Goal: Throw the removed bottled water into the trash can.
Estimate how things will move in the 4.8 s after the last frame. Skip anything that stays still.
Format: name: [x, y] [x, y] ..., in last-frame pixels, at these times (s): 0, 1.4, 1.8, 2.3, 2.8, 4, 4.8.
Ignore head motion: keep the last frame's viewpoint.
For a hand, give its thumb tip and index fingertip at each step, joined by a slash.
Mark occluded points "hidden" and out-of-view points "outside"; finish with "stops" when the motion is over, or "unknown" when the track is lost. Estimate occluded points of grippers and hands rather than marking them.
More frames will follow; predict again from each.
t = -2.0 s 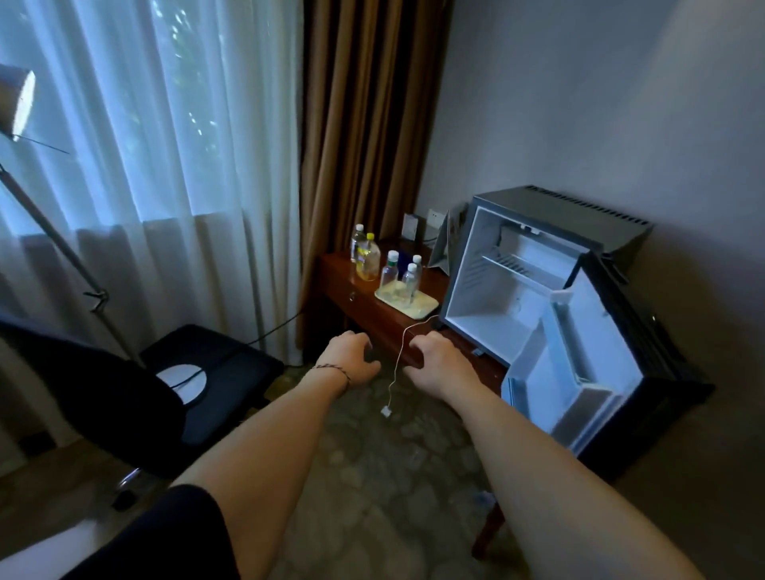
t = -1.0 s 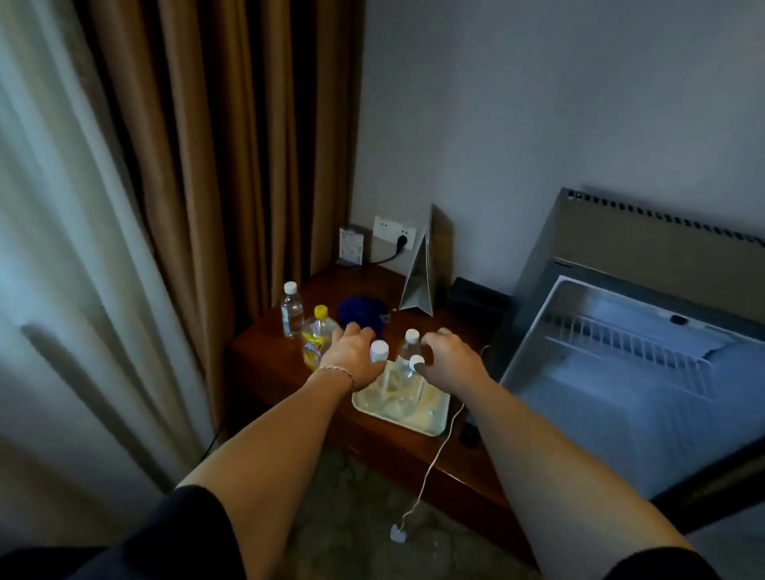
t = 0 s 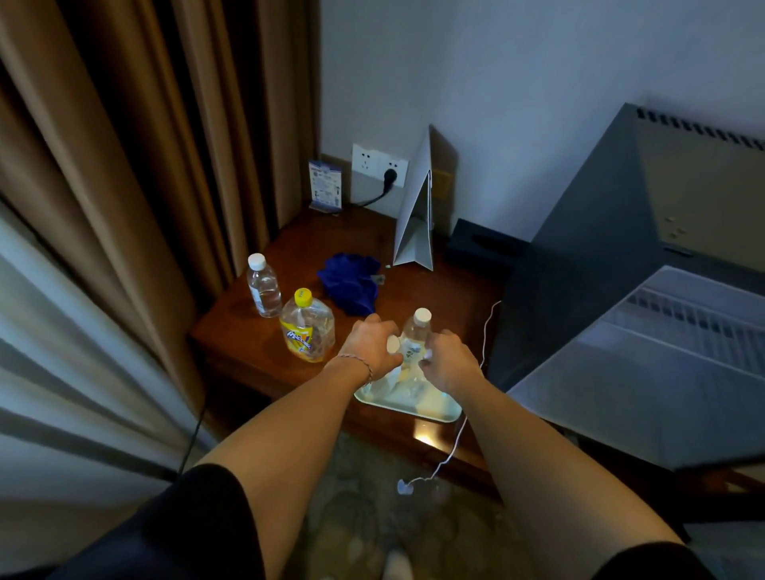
clear plastic bottle with wide white cap: [382, 377] outside outside outside outside outside hidden
clear plastic bottle with white cap: [412, 385] outside outside outside outside outside hidden
left hand: [400, 353]/[396, 332] outside outside outside outside outside outside
right hand: [422, 361]/[422, 344] outside outside outside outside outside outside

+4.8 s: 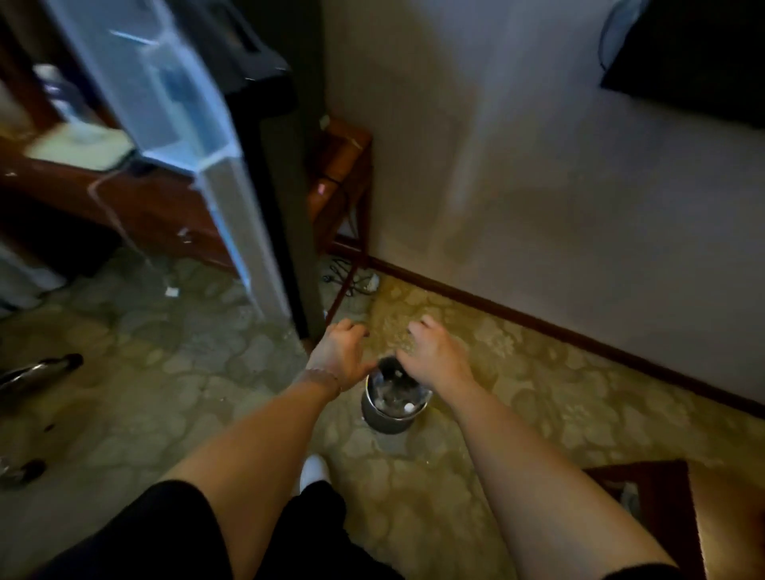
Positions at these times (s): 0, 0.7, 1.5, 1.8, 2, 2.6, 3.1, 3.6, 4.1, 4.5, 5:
small water bottle with white and blue label: [65, 98] [65, 98] [65, 98] [65, 98] [65, 98] [65, 98] [51, 98] [84, 122] [152, 233] [246, 418] [423, 412]
left hand: [379, 360]/[366, 334] [54, 340]/[28, 311] outside outside outside outside outside/[3, 58] [52, 97]/[66, 96] [131, 197]/[154, 190] [207, 367]/[251, 340] [397, 362]/[411, 338]
right hand: [394, 347]/[407, 335] [56, 323]/[82, 284] outside outside outside [25, 65]/[48, 61] [31, 69]/[44, 70] [60, 93]/[76, 96] [116, 195]/[148, 213] [221, 382]/[245, 395] [429, 374]/[450, 385]

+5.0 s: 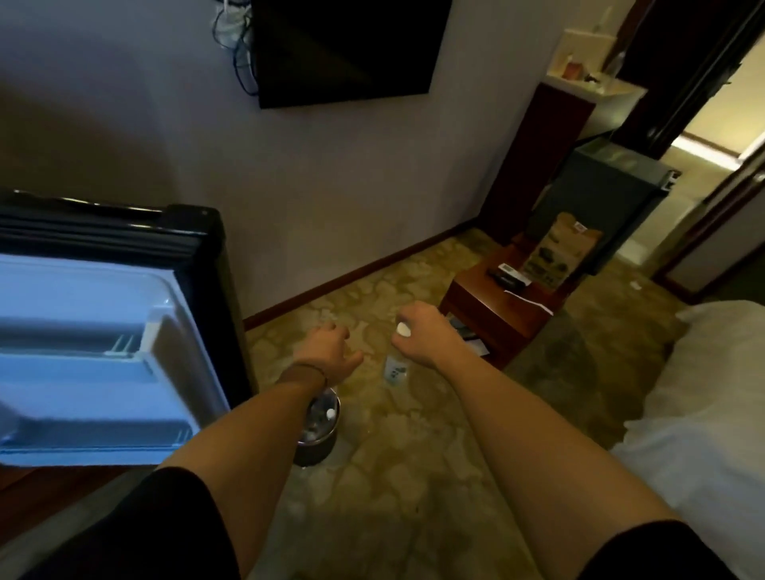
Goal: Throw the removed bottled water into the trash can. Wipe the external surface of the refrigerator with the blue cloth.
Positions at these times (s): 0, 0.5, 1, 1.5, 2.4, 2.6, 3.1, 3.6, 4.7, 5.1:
small water bottle with white and blue label: [398, 359] [345, 315] [320, 361] [307, 402] hidden hidden hidden hidden hidden hidden
left hand: [363, 350]/[347, 334] [318, 310]/[296, 309] [309, 359]/[287, 363] [300, 405]/[283, 409] [327, 352]/[300, 353] [339, 348]/[305, 352] [311, 519]/[241, 555] unknown
right hand: [391, 331]/[401, 327] [338, 298]/[341, 294] [315, 346]/[311, 342] [303, 393]/[302, 390] [338, 341]/[330, 327] [349, 341]/[334, 322] [338, 491]/[299, 453] outside unknown

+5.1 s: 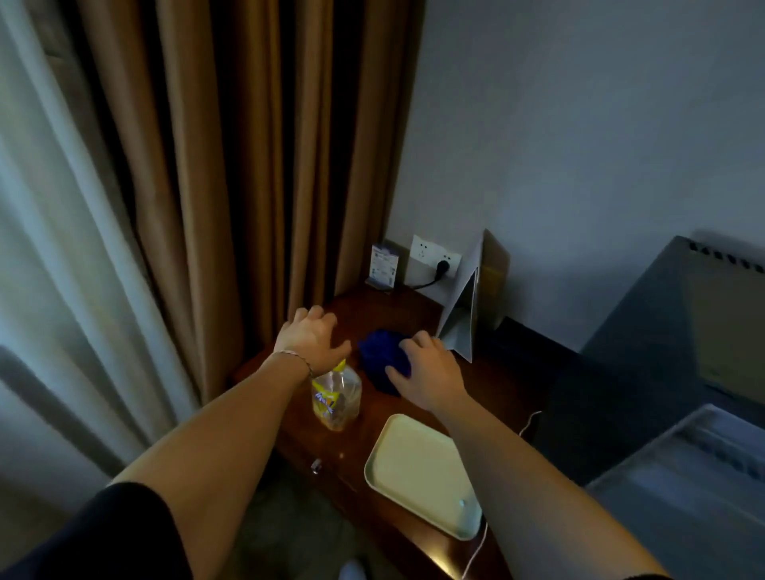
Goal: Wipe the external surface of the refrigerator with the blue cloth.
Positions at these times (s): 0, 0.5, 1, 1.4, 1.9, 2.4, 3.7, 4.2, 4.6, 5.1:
blue cloth: [381, 356] [382, 349] [386, 359] [384, 374] [418, 384] [574, 513] hidden hidden hidden hidden
left hand: [351, 340]/[334, 322] [366, 313]/[356, 303] [364, 320]/[358, 312] [369, 317]/[363, 311] [399, 314]/[390, 299] [594, 432]/[568, 386] unknown
right hand: [386, 363]/[399, 345] [370, 339]/[383, 322] [356, 351]/[367, 345] [365, 359]/[371, 351] [398, 363]/[408, 347] [540, 458]/[565, 434] unknown

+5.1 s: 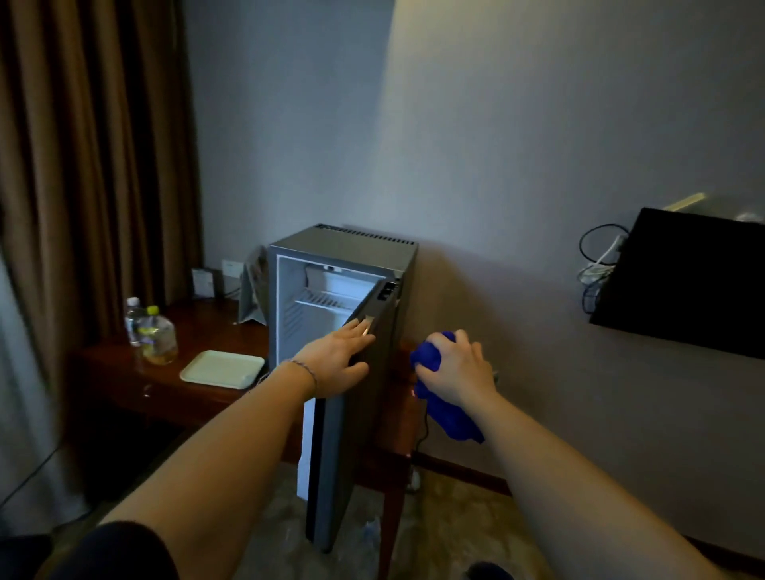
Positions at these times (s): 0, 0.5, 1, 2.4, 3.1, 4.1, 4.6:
blue cloth: [443, 390] [343, 347] [324, 302] [302, 236] stops
mini fridge door: [344, 413] [312, 383] [309, 352] [309, 280] stops
left hand: [368, 362]/[375, 330] [281, 318]/[288, 310] [264, 269]/[260, 266] [277, 242]/[286, 253] [287, 227]/[294, 233] [282, 222]/[291, 240] [286, 227]/[293, 239]
right hand: [416, 362]/[423, 343] [317, 322]/[329, 303] [302, 289]/[310, 273] [282, 230]/[284, 224] [291, 228]/[290, 225] [286, 234]/[290, 236] [291, 226]/[295, 231]

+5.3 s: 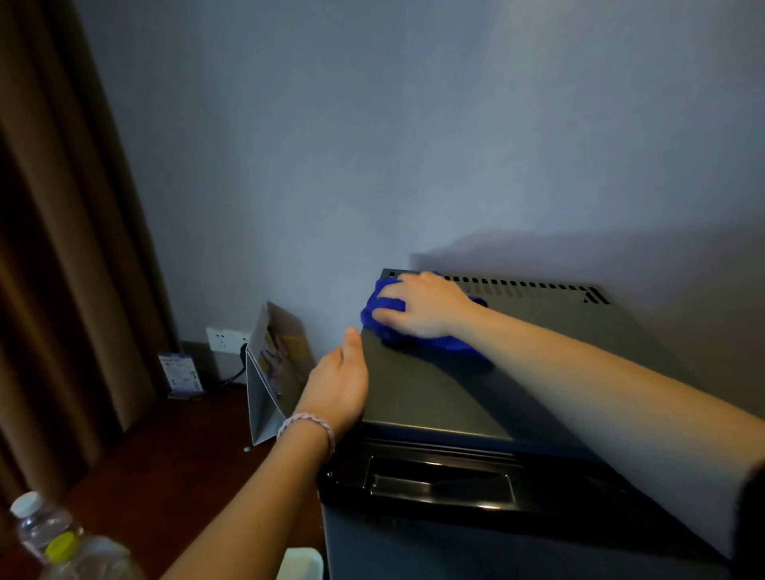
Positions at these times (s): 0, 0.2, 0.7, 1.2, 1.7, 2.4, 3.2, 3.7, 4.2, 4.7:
blue cloth: [412, 317] [428, 376] [417, 358] [429, 299] [534, 402] [490, 289] [543, 375] [461, 288] [534, 373] [515, 338]
left hand: [350, 320]/[369, 354] [343, 311]/[364, 352] [357, 316]/[379, 352] [379, 350]/[365, 359] [449, 359]/[428, 327] [463, 345]/[436, 308] [444, 341]/[427, 311] [444, 339]/[427, 309] [444, 342]/[424, 312] [448, 345]/[428, 312]
right hand: [378, 313]/[393, 318] [388, 385]/[384, 374] [361, 340]/[360, 338] [396, 284]/[405, 291] [492, 408]/[476, 367] [460, 274]/[463, 278] [513, 387]/[489, 370] [436, 275]/[443, 281] [493, 374]/[486, 356] [473, 326]/[476, 328]

